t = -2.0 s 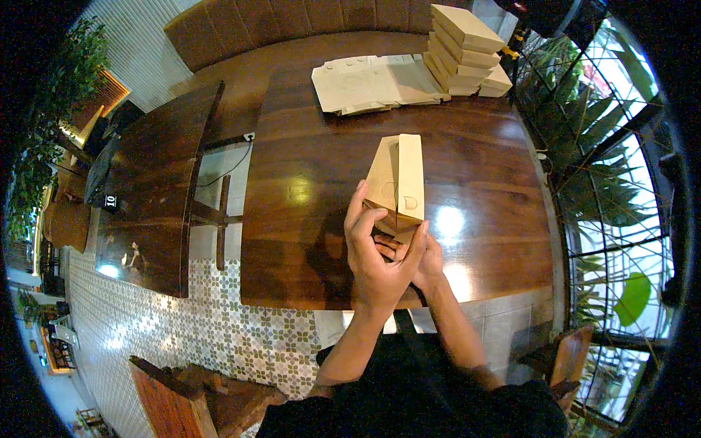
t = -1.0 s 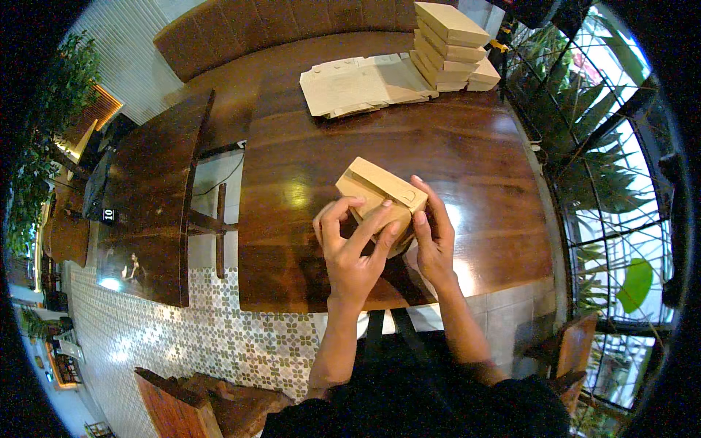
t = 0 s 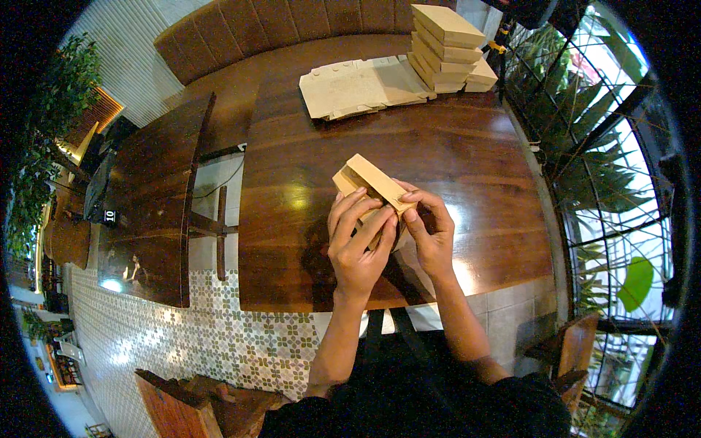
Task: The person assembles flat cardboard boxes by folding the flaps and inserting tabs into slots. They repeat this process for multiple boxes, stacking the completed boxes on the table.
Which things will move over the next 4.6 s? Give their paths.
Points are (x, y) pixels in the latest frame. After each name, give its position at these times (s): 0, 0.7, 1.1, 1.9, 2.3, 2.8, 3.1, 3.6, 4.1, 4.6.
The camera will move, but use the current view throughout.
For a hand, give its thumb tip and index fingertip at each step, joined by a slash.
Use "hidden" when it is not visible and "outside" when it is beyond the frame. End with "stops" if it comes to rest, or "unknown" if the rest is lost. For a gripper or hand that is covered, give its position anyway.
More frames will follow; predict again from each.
folded brown cardboard box: (375, 193) (375, 201) (370, 208) (381, 217) (353, 211) (376, 221) (388, 230) (382, 234) (397, 215) (378, 186)
left hand: (390, 219)/(387, 207) (350, 216)/(329, 171) (353, 177)/(356, 166) (342, 205)/(357, 182) (313, 200)/(307, 183) (360, 249)/(333, 198) (366, 248)/(351, 205) (376, 253)/(351, 215) (389, 236)/(345, 193) (359, 224)/(366, 208)
right hand: (405, 212)/(402, 196) (405, 207)/(409, 198) (390, 214)/(396, 196) (424, 206)/(393, 192) (377, 242)/(390, 195) (402, 243)/(418, 176) (394, 256)/(424, 181) (393, 261)/(391, 232) (402, 244)/(418, 223) (439, 226)/(444, 199)

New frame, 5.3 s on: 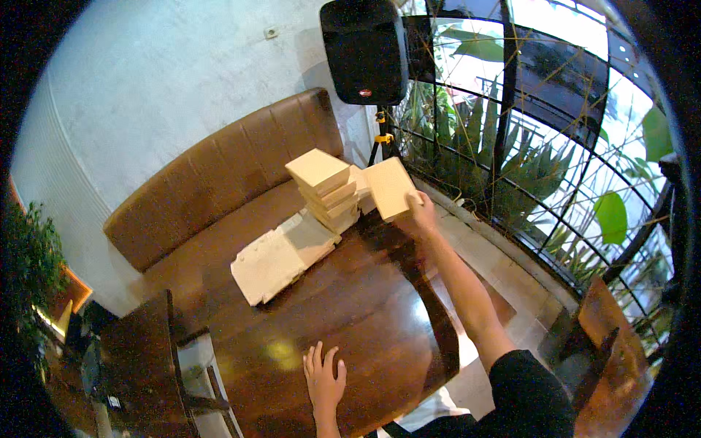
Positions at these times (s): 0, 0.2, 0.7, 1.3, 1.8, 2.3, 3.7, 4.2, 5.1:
folded brown cardboard box: (391, 188) (372, 182) (356, 173) (366, 181) stops
flat die-cut cardboard box blank: (283, 256) (283, 256) (283, 256) (283, 256) (283, 256) (278, 258) (281, 250) (282, 216) (347, 348)
left hand: (342, 363)/(336, 351) (340, 367)/(332, 354) (339, 373)/(330, 358) (321, 330)/(315, 319) (276, 326)/(284, 323) (279, 324)/(287, 323) (277, 297)/(262, 280) (281, 310)/(276, 299) (326, 388)/(323, 370)
right hand: (407, 195)/(412, 193) (385, 182)/(390, 183) (368, 175)/(379, 177) (391, 321)/(390, 299) (259, 306)/(260, 299) (262, 298)/(267, 295) (273, 264)/(272, 256) (271, 204)/(267, 190) (386, 383)/(377, 371)

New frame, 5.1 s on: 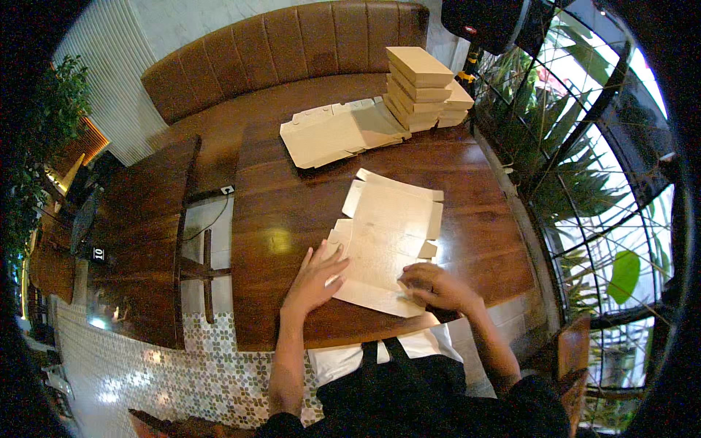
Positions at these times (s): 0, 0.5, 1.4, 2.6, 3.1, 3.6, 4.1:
flat die-cut cardboard box blank: (383, 243) (371, 259) (353, 280) (351, 283) (356, 289) (349, 285) (339, 276)
left hand: (343, 279)/(347, 258) (363, 223)/(359, 208) (379, 214)/(380, 205) (380, 220)/(381, 210) (380, 225)/(382, 216) (374, 229)/(374, 209) (309, 234)/(288, 219)
right hand: (410, 294)/(404, 278) (396, 211)/(402, 200) (392, 217)/(396, 210) (392, 220)/(394, 220) (389, 222)/(392, 221) (409, 206)/(410, 205) (419, 201)/(418, 201)

